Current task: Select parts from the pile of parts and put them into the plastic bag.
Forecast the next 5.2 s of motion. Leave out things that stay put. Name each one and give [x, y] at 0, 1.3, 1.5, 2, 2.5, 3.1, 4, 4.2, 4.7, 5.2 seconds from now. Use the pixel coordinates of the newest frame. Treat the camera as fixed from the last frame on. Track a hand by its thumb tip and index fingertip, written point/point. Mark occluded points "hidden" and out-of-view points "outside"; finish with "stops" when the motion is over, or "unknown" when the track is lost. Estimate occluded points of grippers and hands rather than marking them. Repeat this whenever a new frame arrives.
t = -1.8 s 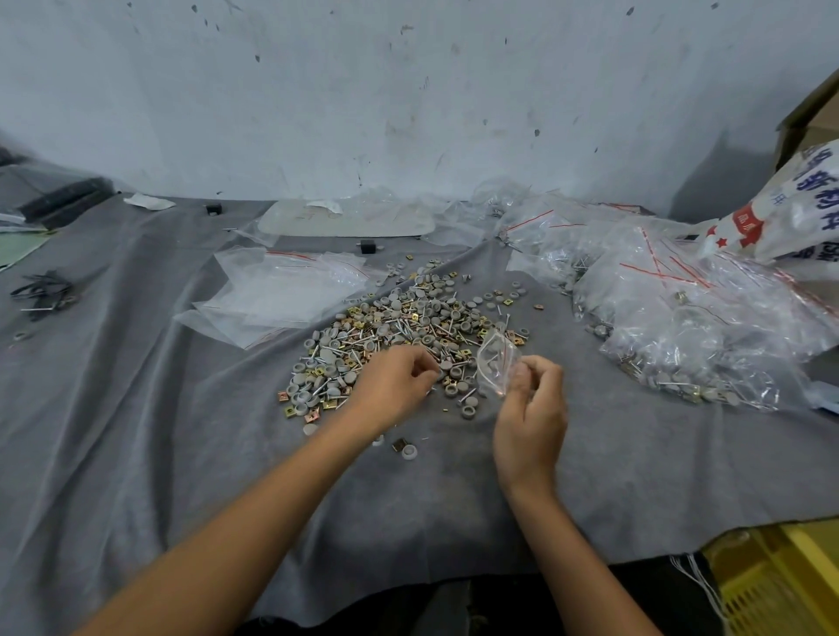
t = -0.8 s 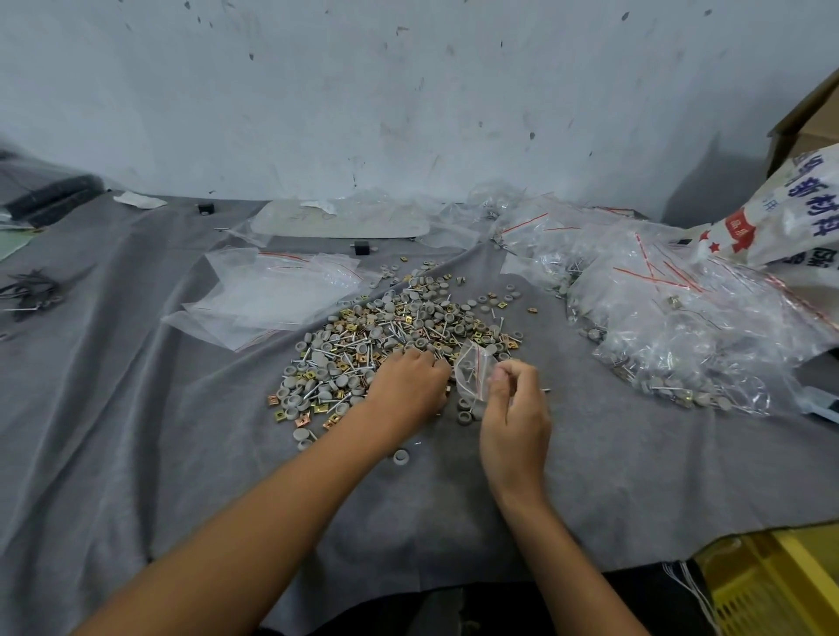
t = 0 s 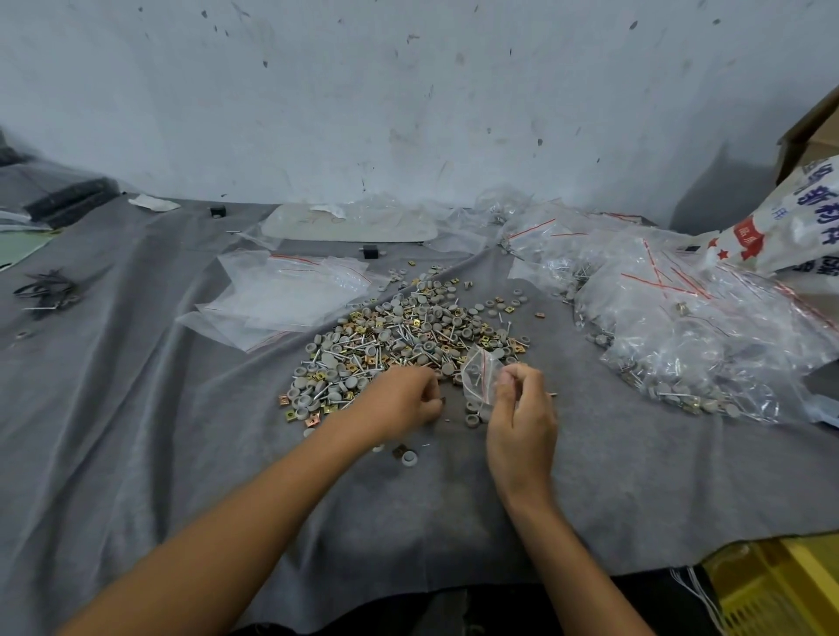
left hand: [437, 400]/[431, 399] [382, 370]/[381, 372] [370, 390]/[370, 393] [390, 402]/[386, 391] [411, 415]/[398, 398] [381, 394]/[378, 385] [371, 360]/[374, 361] [410, 357]/[424, 352] [398, 398]/[397, 403] [377, 424]/[372, 425]

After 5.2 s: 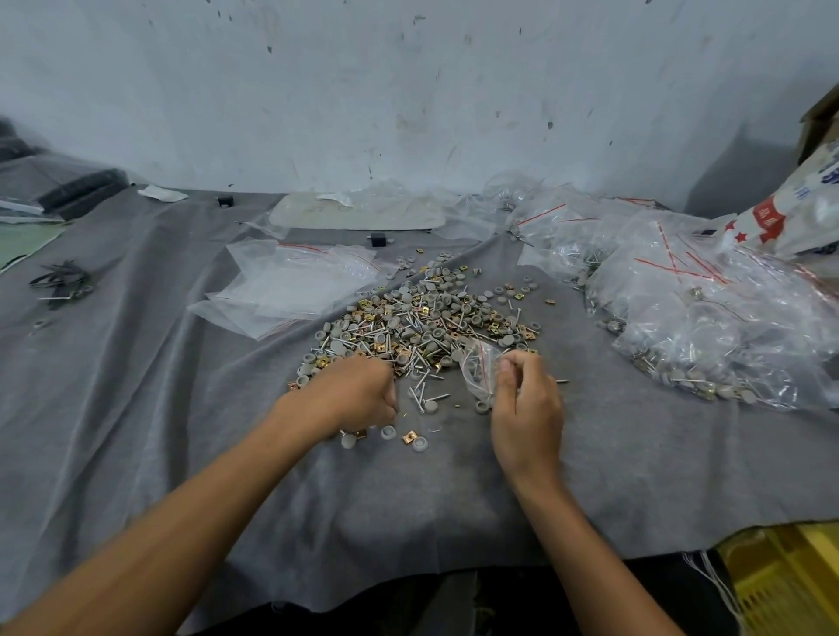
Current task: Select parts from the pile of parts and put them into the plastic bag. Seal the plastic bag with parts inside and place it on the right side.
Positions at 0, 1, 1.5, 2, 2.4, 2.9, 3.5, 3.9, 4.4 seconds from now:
small clear zip bag: [481, 371] [502, 323] [491, 367] [480, 373] [485, 360] [447, 328] [447, 320] [432, 347] [436, 358]
handful of screws, nuts and caps: hidden [490, 365] [505, 403] [490, 412] [490, 402] [427, 386] [450, 376] [426, 402] [437, 411]
left hand: [387, 410]/[382, 411] [439, 295]/[452, 282] [439, 420]/[441, 416] [463, 346]/[469, 346] [432, 329]/[448, 297] [442, 259]/[439, 264] [412, 267]/[417, 268] [432, 283]/[435, 291] [428, 299]/[428, 302]
right hand: [507, 365]/[501, 364] [529, 305]/[511, 311] [516, 340]/[504, 355] [496, 351]/[487, 369] [511, 330]/[496, 350] [541, 278]/[476, 290] [484, 268]/[477, 276] [440, 296]/[440, 285] [426, 300]/[438, 304]

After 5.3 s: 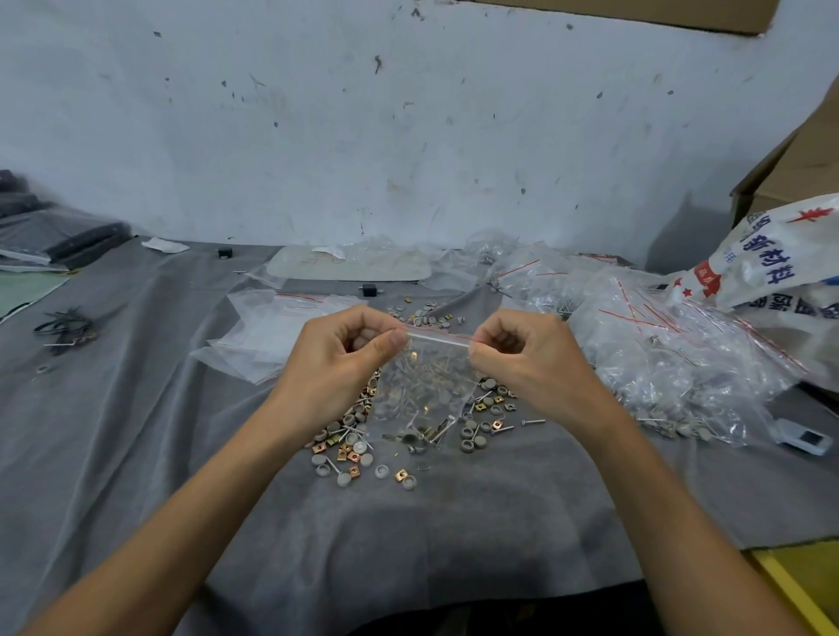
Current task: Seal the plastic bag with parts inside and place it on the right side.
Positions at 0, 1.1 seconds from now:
right hand: [472, 352]/[476, 360] [462, 395]/[465, 408]

